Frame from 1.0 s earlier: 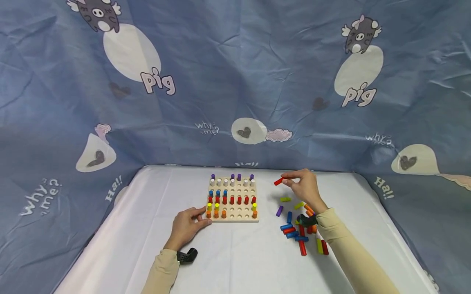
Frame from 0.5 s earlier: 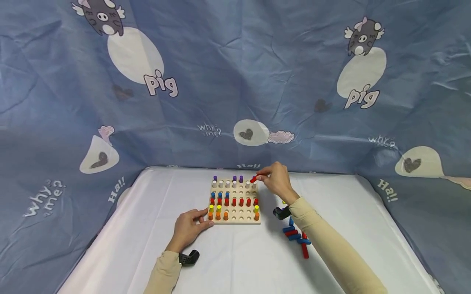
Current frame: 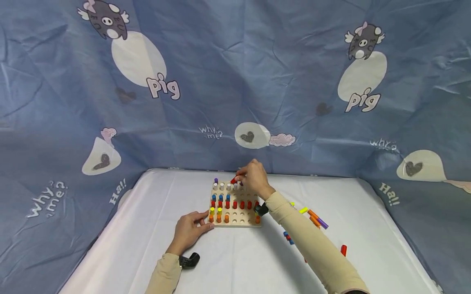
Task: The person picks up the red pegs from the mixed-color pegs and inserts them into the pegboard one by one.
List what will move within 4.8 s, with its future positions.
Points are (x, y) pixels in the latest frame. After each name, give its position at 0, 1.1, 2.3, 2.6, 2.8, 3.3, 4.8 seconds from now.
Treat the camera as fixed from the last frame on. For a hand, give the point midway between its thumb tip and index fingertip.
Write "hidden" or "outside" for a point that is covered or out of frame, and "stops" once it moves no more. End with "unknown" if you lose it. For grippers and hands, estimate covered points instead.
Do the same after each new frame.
red cylindrical peg: (235, 180) (217, 192) hidden hidden hidden (214, 192) (214, 192)
right hand: (231, 176) (211, 188) (209, 190) (208, 191) (208, 192) (207, 191) (298, 220)

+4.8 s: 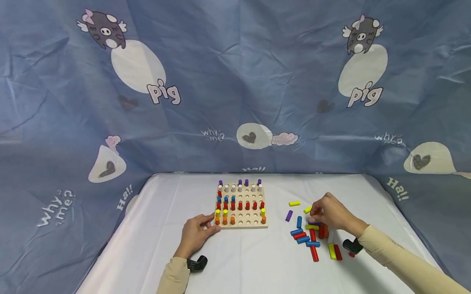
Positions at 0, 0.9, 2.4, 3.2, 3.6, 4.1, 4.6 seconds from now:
red cylindrical peg: (321, 232) (321, 229) (306, 219) (272, 190) (256, 185) (241, 186) (230, 192)
right hand: (305, 219) (312, 232) (301, 214) (269, 188) (252, 183) (238, 184) (226, 189)

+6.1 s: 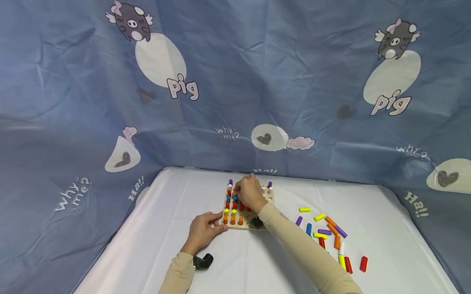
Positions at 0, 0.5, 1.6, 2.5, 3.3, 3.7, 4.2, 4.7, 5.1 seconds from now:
red cylindrical peg: (309, 244) (309, 244) (309, 244) hidden (312, 241) (313, 233) (307, 207) (289, 189) (273, 188)
right hand: (229, 192) (231, 187) (309, 246) (306, 244) (305, 245) (309, 233) (306, 206) (288, 189) (269, 186)

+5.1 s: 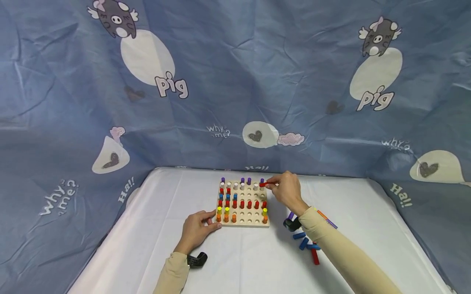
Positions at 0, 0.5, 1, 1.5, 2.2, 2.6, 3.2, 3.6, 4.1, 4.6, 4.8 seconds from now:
red cylindrical peg: (265, 185) (243, 189) (237, 191) hidden hidden hidden (236, 191) stops
right hand: (261, 183) (241, 187) (233, 188) (229, 188) (229, 190) (228, 191) (232, 181) (260, 176) (310, 217) (312, 236) (310, 236)

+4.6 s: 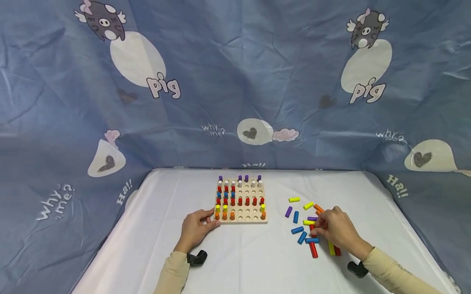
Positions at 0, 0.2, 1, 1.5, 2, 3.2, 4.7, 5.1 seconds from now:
red cylindrical peg: (312, 230) (312, 230) (309, 230) (315, 232) (312, 227) (267, 179) (242, 188) (241, 189)
right hand: (310, 231) (308, 231) (303, 231) (310, 234) (306, 222) (264, 179) (239, 185) (237, 187)

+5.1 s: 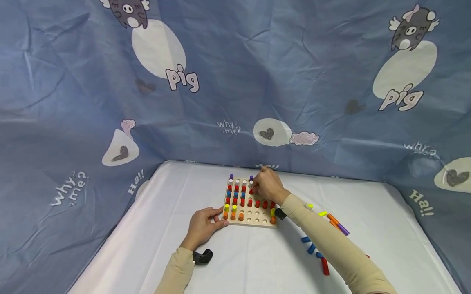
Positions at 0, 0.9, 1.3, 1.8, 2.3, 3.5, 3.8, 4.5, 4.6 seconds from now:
red cylindrical peg: (351, 263) (351, 263) (351, 263) (351, 263) (351, 263) (353, 261) (356, 262) (354, 246) (350, 240)
right hand: (248, 187) (242, 191) (243, 190) (276, 191) (337, 223) (344, 262) (346, 265) (345, 243) (341, 236)

